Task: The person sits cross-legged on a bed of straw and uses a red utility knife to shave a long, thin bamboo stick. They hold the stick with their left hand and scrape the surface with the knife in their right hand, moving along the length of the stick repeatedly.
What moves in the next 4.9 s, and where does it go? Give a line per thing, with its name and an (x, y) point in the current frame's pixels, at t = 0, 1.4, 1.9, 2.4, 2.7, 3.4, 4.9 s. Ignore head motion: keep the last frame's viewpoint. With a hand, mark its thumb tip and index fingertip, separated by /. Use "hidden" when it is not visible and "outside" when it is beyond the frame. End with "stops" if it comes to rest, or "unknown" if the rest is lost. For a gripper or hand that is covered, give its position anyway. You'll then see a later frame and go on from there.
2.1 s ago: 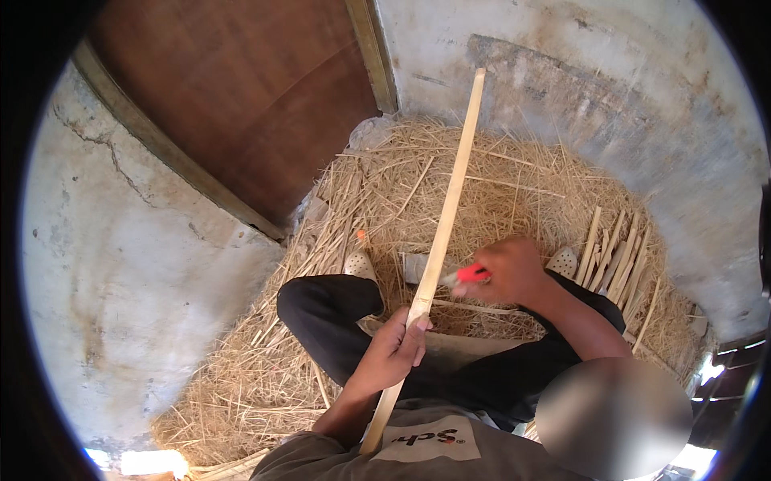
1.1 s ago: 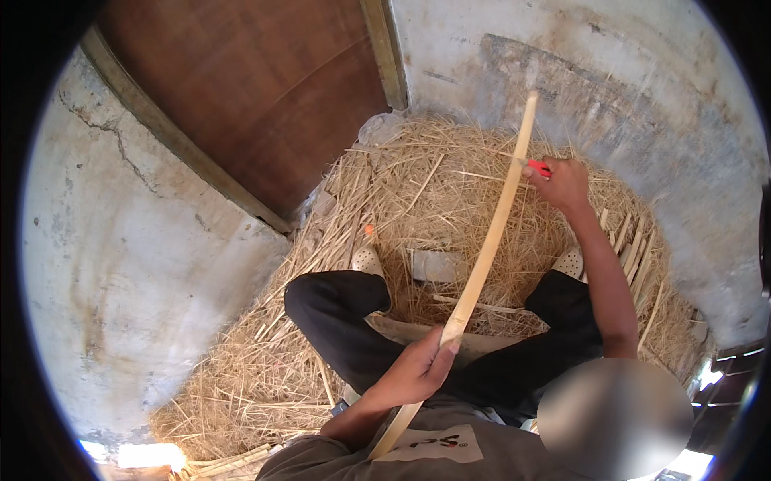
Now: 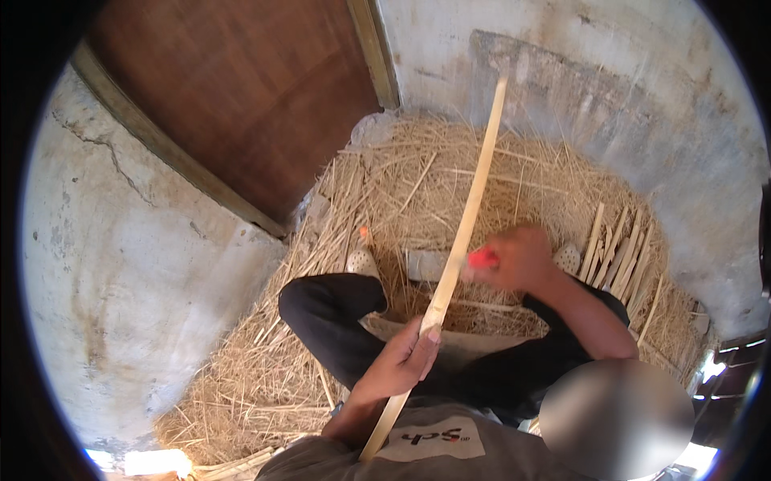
long thin bamboo stick: (454, 265) (481, 279) (532, 311) (448, 261) (445, 258) (448, 263) (461, 265)
red utility knife: (485, 259) (549, 159) (521, 215) (477, 286) (471, 275) (474, 268) (486, 279)
left hand: (437, 335)/(440, 345) (444, 364)/(454, 361) (449, 398)/(452, 398) (430, 337)/(436, 338) (431, 339)/(436, 338) (431, 343)/(435, 343) (440, 338)/(452, 327)
right hand: (467, 267)/(499, 253) (525, 162)/(543, 169) (603, 139)/(606, 164) (459, 303)/(495, 277) (453, 291)/(490, 267) (456, 276)/(487, 263) (477, 277)/(502, 264)

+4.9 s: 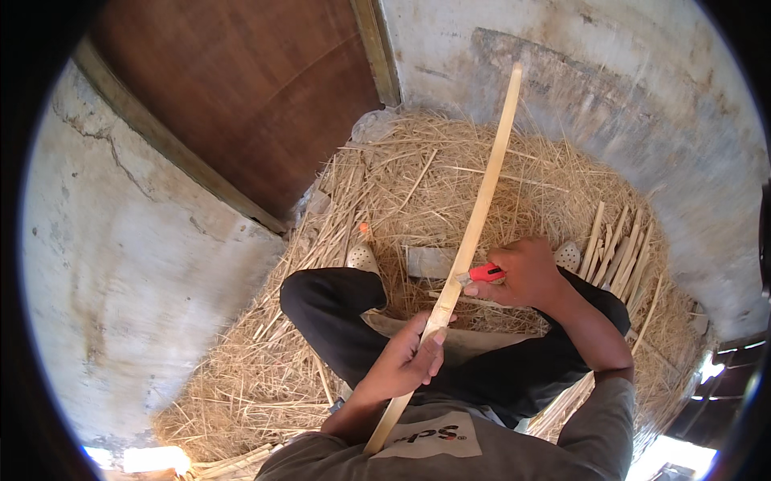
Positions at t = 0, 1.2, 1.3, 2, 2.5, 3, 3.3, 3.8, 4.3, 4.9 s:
long thin bamboo stick: (464, 259) (462, 268) (461, 266) (459, 264) (470, 270) (470, 270) (468, 269) (479, 274) (508, 302) (453, 256)
red utility knife: (488, 273) (503, 228) (497, 241) (495, 239) (525, 196) (503, 243) (522, 189) (548, 164) (524, 198) (486, 249)
left hand: (442, 333)/(454, 322) (433, 335)/(453, 335) (433, 336)/(453, 335) (434, 333)/(453, 335) (433, 352)/(448, 357) (433, 355)/(448, 360) (432, 352)/(446, 353) (436, 368)/(450, 370) (436, 396)/(450, 393) (439, 331)/(448, 322)
right hand: (479, 271)/(504, 259) (474, 259)/(507, 250) (474, 264)/(506, 254) (473, 257)/(509, 238) (506, 201)/(533, 209) (484, 247)/(516, 240) (497, 194)/(528, 198) (531, 154)/(550, 171) (609, 143)/(611, 169) (465, 269)/(502, 253)

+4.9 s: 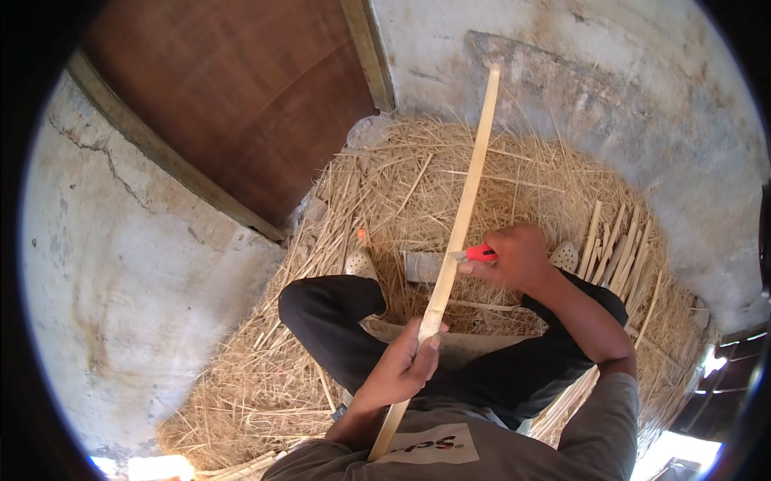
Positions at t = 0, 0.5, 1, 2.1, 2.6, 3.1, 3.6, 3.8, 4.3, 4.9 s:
long thin bamboo stick: (449, 262) (462, 268) (462, 266) (495, 236) (506, 181) (478, 190) (476, 216) (475, 223) (456, 245) (463, 253)
red utility knife: (483, 254) (510, 203) (515, 182) (580, 164) (553, 149) (504, 194) (512, 185) (509, 192) (482, 230) (503, 200)
left hand: (437, 337)/(446, 328) (441, 349)/(450, 339) (444, 353)/(452, 341) (467, 312)/(476, 288) (488, 225)/(502, 221) (479, 201)/(492, 199) (476, 245)/(488, 217) (473, 262)/(484, 232) (447, 294)/(457, 260) (449, 307)/(467, 270)
right hand: (462, 275)/(499, 258) (487, 212)/(519, 213) (494, 182)/(522, 189) (568, 145)/(565, 174) (536, 126)/(540, 143) (489, 198)/(517, 200) (491, 190)/(518, 194) (492, 198)/(518, 200) (460, 247)/(496, 239) (480, 215)/(513, 212)

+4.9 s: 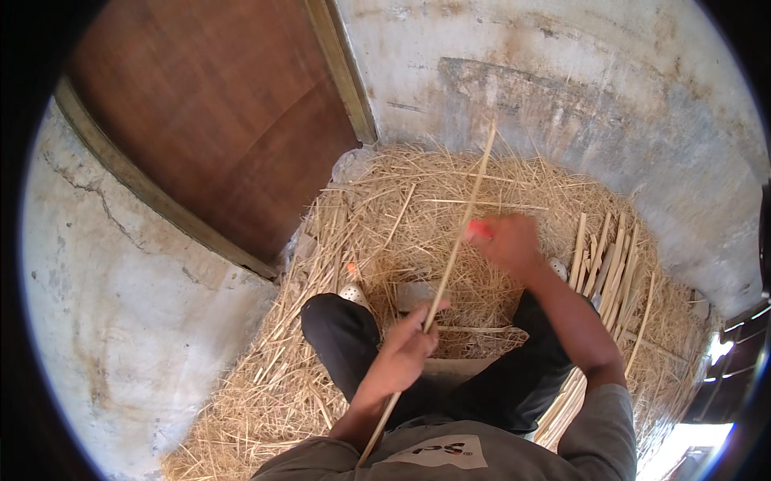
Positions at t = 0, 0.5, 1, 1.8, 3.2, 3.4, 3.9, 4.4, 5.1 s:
long thin bamboo stick: (442, 286) (460, 298) (448, 310) (456, 295) (452, 298) (453, 302) (455, 301) (462, 304) (467, 315)
red utility knife: (481, 230) (510, 194) (543, 207) (478, 277) (492, 226) (506, 198) (509, 196) (518, 195) (526, 191)
left hand: (432, 339)/(448, 302) (440, 368)/(458, 325) (425, 372)/(452, 332) (434, 361)/(462, 321) (429, 376)/(454, 331) (430, 385)/(455, 338) (428, 386)/(452, 341) (432, 393)/(455, 344) (435, 399)/(461, 352)
right hand: (459, 247)/(492, 241) (491, 200)/(510, 201) (526, 198)/(539, 215) (456, 294)/(491, 283) (469, 239)/(497, 228) (480, 207)/(503, 210) (486, 198)/(499, 203) (494, 196)/(515, 208) (510, 188)/(521, 187)

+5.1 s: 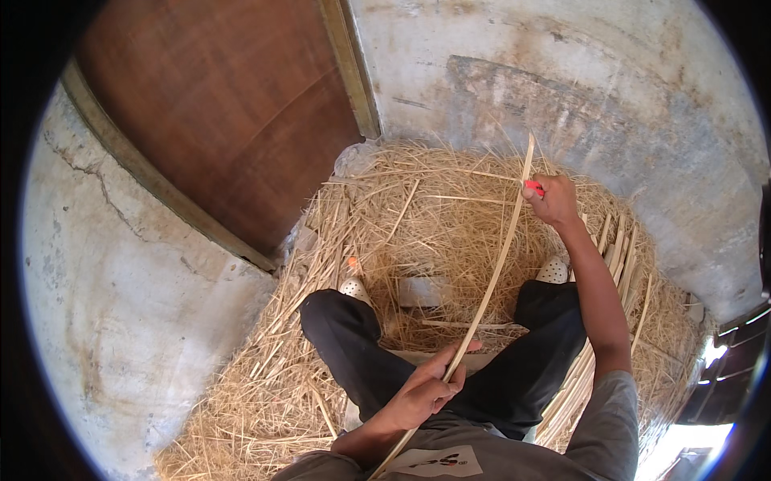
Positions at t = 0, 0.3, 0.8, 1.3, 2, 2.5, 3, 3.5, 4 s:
long thin bamboo stick: (483, 305) (502, 318) (468, 286) (484, 295) (492, 303) (481, 289) (495, 269) (503, 240) (498, 228)
red utility knife: (535, 188) (534, 195) (533, 208) (538, 194) (535, 201) (532, 208) (550, 196) (533, 212) (514, 229)
left hand: (452, 390)/(476, 343) (457, 408)/(484, 362) (430, 365)/(468, 327) (444, 375)/(485, 341) (440, 385)/(480, 354) (451, 352)/(484, 321) (449, 342)/(460, 352) (470, 307)/(475, 320) (466, 299)/(479, 307)
right hand: (520, 184)/(529, 184) (559, 160)/(569, 181) (520, 204)/(533, 216) (523, 189)/(537, 197) (582, 206)/(590, 230) (512, 194)/(513, 210) (538, 176)/(536, 188) (513, 196)/(516, 209) (487, 229)/(498, 236)

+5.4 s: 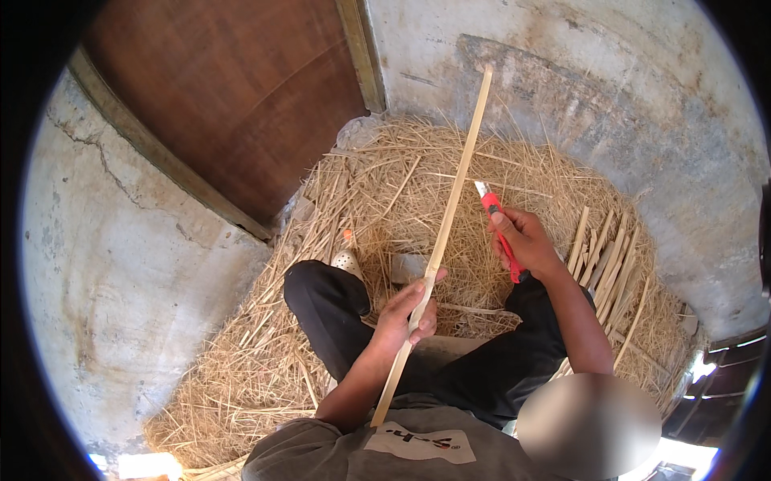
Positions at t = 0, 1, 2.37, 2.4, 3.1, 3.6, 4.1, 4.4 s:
long thin bamboo stick: (441, 243) (440, 247) (450, 254) (450, 253) (461, 299) (421, 290) (423, 254) (442, 265)
red utility knife: (500, 228) (481, 236) (475, 251) (477, 247) (559, 170) (527, 197) (490, 226) (477, 240)
left hand: (419, 284)/(442, 274) (419, 286)/(444, 276) (432, 330)/(425, 296) (433, 330)/(425, 294) (418, 378)/(421, 345) (376, 383)/(384, 358) (409, 299)/(426, 280) (426, 307)/(444, 291)
right hand: (496, 215)/(492, 232) (475, 245)/(472, 225) (470, 241)/(496, 237) (468, 243)/(496, 240) (543, 163)/(559, 181) (564, 181)/(574, 210) (471, 246)/(503, 239) (454, 254)/(488, 250)

